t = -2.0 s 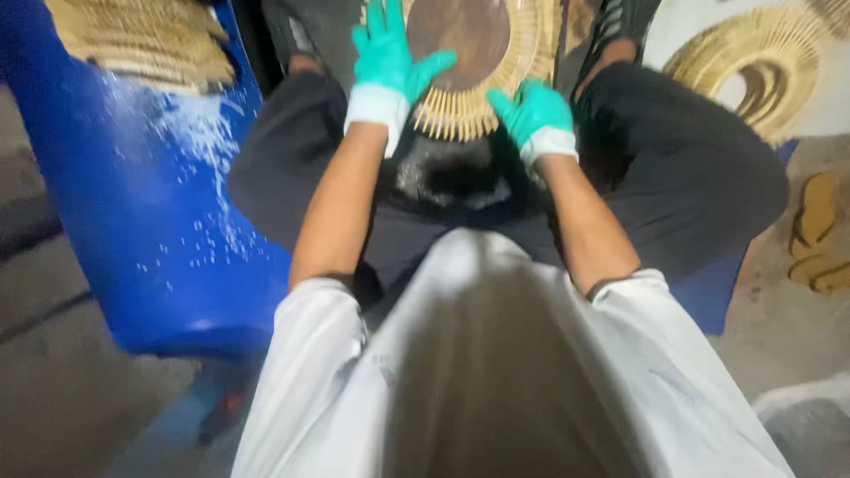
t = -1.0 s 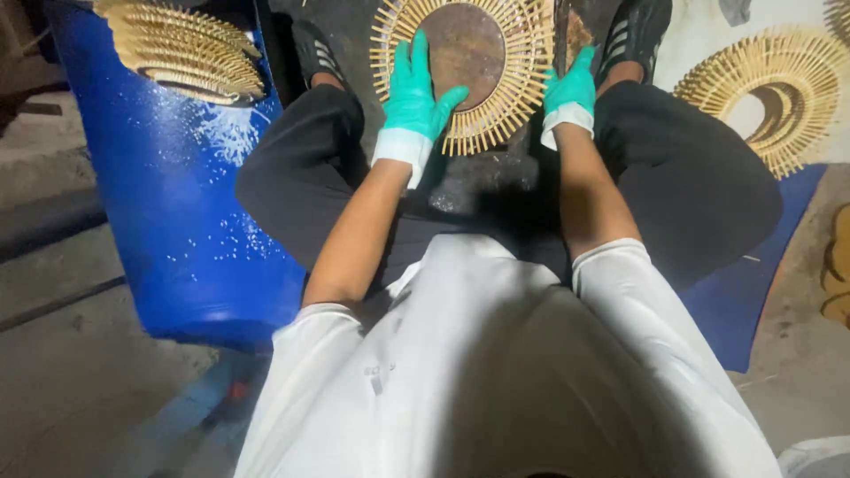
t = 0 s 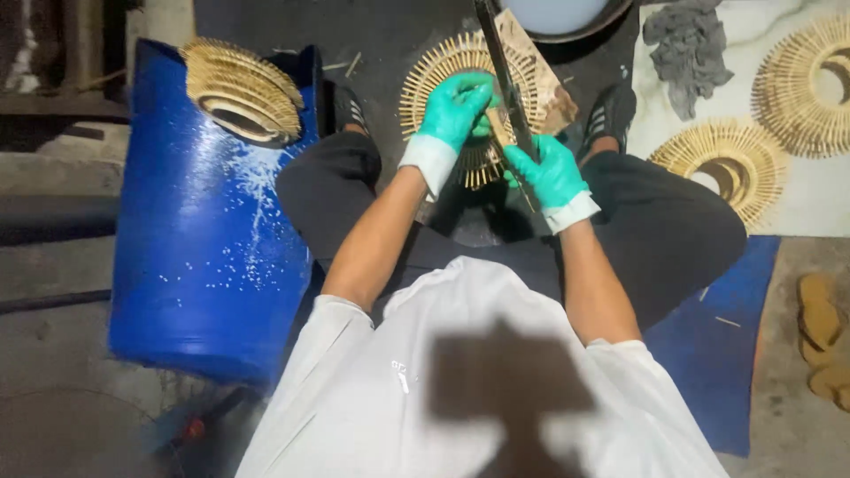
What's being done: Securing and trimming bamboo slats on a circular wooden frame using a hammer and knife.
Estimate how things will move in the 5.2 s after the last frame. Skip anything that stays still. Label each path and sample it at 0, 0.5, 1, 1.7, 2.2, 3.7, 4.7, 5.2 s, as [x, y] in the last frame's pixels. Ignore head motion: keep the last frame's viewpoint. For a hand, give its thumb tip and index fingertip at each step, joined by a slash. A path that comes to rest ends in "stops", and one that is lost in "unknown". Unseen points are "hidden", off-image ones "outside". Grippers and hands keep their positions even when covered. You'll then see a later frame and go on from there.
long dark knife: [510, 96] [689, 247] [669, 84] [567, 34] [534, 30] [562, 1] [497, 70] outside
flat bamboo stick: [501, 133] [510, 135] [522, 112] [545, 138] [536, 137] [551, 129] [529, 188] [561, 131]
left hand: [487, 90]/[489, 80] [479, 99]/[490, 84] [524, 130]/[533, 94] [480, 144]/[464, 82] [481, 140]/[466, 81] [489, 141]/[470, 78] [489, 138]/[462, 81] [487, 138]/[456, 81]
right hand: [508, 153]/[516, 148] [552, 136]/[545, 120] [534, 136]/[519, 144] [566, 142]/[585, 143] [558, 142]/[573, 144] [573, 130]/[596, 129] [536, 192]/[526, 187] [585, 131]/[600, 132]

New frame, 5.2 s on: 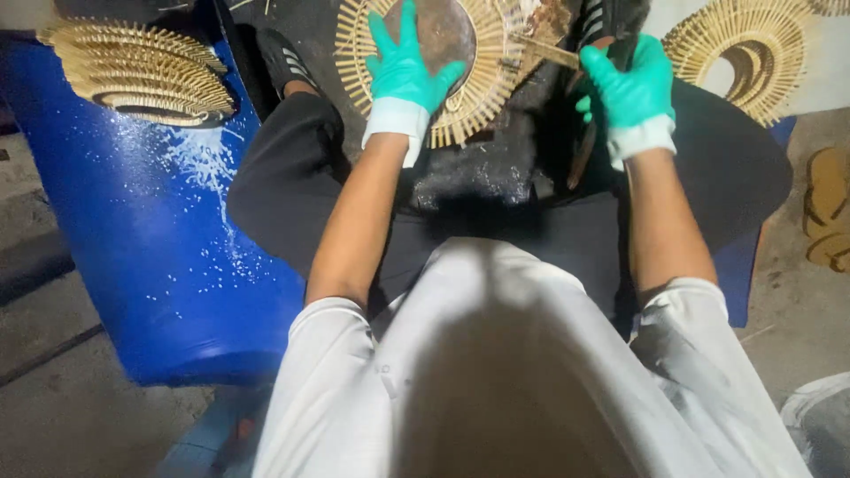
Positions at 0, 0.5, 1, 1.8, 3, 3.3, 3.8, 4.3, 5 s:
long dark knife: [606, 82] [576, 78] [542, 176] [581, 50] [586, 71] [526, 172] [509, 171] [601, 58] [583, 61]
flat bamboo stick: [555, 54] [530, 61] [513, 150] [530, 48] [542, 63] [509, 140] [487, 153] [549, 53] [538, 51]
left hand: [460, 71]/outside [455, 82]/[425, 3] [451, 79]/[422, 4] [461, 85]/[434, 4] [458, 73]/[432, 1] [465, 52]/outside [461, 47]/outside [467, 71]/outside [467, 75]/[436, 3]
right hand: [587, 52]/[606, 47] [562, 56]/[584, 35] [530, 145]/[516, 135] [561, 43]/[604, 17] [570, 67]/[590, 47] [524, 149]/[513, 147] [500, 157]/[488, 159] [579, 54]/[621, 32] [564, 50]/[609, 26]

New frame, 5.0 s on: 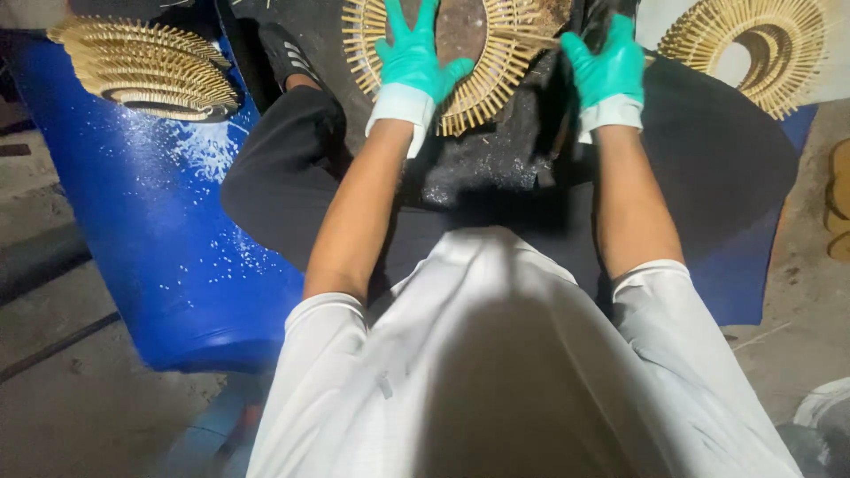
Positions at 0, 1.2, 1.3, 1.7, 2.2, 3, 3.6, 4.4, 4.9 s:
circular wooden frame with bamboo slats: [441, 37] [438, 33] [438, 33] [443, 35] [437, 36] [438, 39] [429, 36] [440, 46] [439, 56]
long dark knife: [584, 50] [630, 100] [635, 100] [630, 115] [639, 87] [638, 85] [640, 70] [633, 15] [578, 20]
flat bamboo stick: [538, 40] [518, 84] [517, 84] [519, 90] [533, 63] [534, 61] [529, 57] outside hidden
left hand: [466, 64]/outside [458, 68]/outside [457, 63]/outside [453, 81]/[448, 1] [454, 79]/[434, 2] [442, 91]/[443, 28] [447, 80]/[426, 15] [343, 63]/[356, 69] [352, 76]/[357, 75]
right hand: [564, 39]/[612, 15] [531, 77]/[538, 63] [530, 80]/[535, 67] [532, 84]/[539, 69] [548, 66]/[557, 52] [556, 61]/[554, 47] [555, 54]/[563, 42] outside/[612, 12] [554, 20]/[558, 32]

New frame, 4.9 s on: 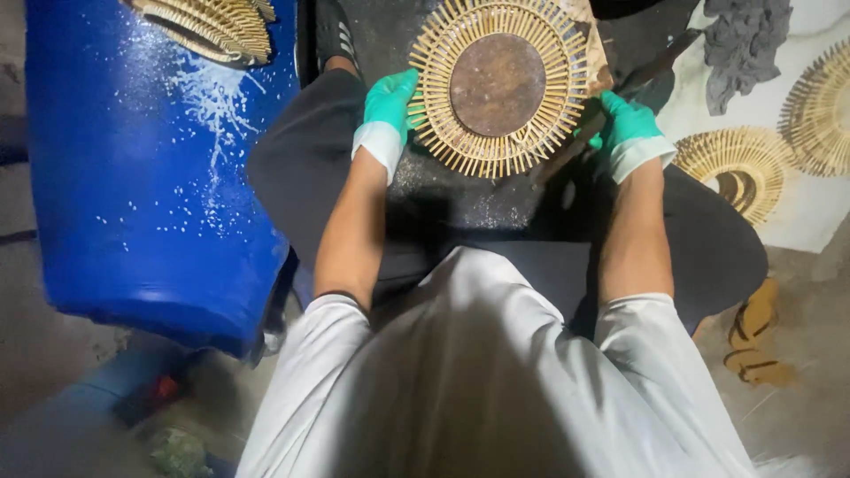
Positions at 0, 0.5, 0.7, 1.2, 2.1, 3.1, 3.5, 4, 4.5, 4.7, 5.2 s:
circular wooden frame with bamboo slats: [498, 85] [524, 75] [601, 93] [656, 91] [499, 54] stops
long dark knife: [624, 98] [585, 77] [658, 65] [651, 115] [636, 220] [581, 177] [583, 173] [578, 170] [576, 174] [577, 175] [584, 170]
left hand: [412, 73]/[414, 74] [439, 52]/[442, 44] [598, 139]/[621, 95] [623, 104]/[646, 85] [513, 108]/[537, 12] [525, 99]/[547, 8] [519, 107]/[553, 10] [522, 97]/[545, 14] [517, 105]/[557, 22] [514, 107]/[554, 17] [522, 105]/[552, 13]
right hand: [606, 91]/[603, 102] [561, 83]/[565, 65] [622, 87]/[602, 69] [625, 82]/[607, 69] [679, 176]/[697, 143] [583, 162]/[586, 137] [588, 153]/[589, 128] [577, 155]/[578, 131] [595, 147]/[601, 125] stops

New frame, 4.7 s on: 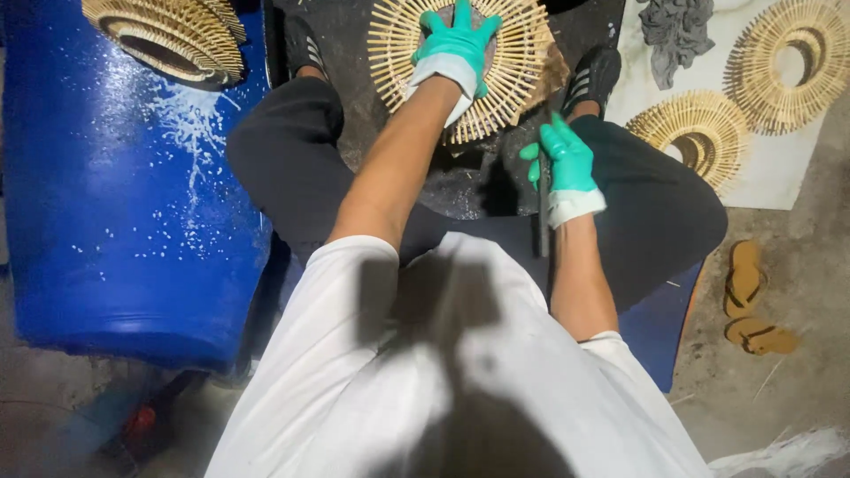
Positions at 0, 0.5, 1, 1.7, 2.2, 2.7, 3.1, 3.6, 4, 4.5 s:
long dark knife: [543, 159] [549, 153] [552, 149] [553, 151] [552, 156] [555, 154] [553, 155] [557, 150] stops
left hand: [476, 103]/[500, 19] [483, 99]/[498, 16] [487, 94]/[500, 21] [493, 86]/[502, 20] [486, 96]/[495, 5] [493, 88]/[501, 13] [489, 97]/[506, 22] stops

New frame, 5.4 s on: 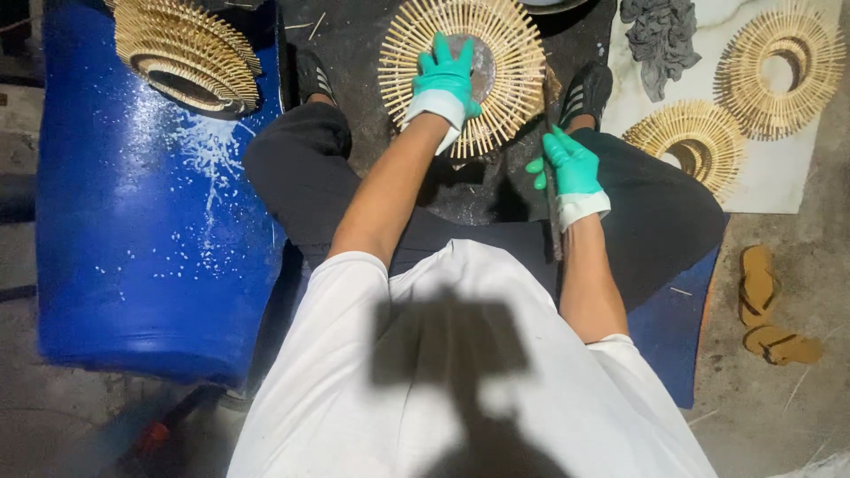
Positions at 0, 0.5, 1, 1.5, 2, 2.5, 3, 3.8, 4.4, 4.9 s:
long dark knife: [550, 162] [546, 167] [551, 165] [556, 161] [548, 159] [552, 165] [554, 169] [539, 172] [550, 186] [545, 179]
left hand: [476, 117]/[470, 39] [475, 111]/[449, 38] [475, 112]/[439, 57] [484, 109]/[440, 58] [486, 104]/[436, 61] [484, 111]/[439, 60] [482, 110]/[438, 57] [487, 103]/[435, 59] [481, 116]/[442, 59] [482, 111]/[439, 61]
right hand: [544, 139]/[544, 125] [553, 133]/[559, 119] [552, 134]/[554, 121] [549, 136]/[549, 123] [549, 138]/[552, 125] [556, 135]/[557, 121] [549, 143]/[550, 130] [546, 148]/[545, 138] [556, 146]/[562, 134] [542, 147]/[542, 136]

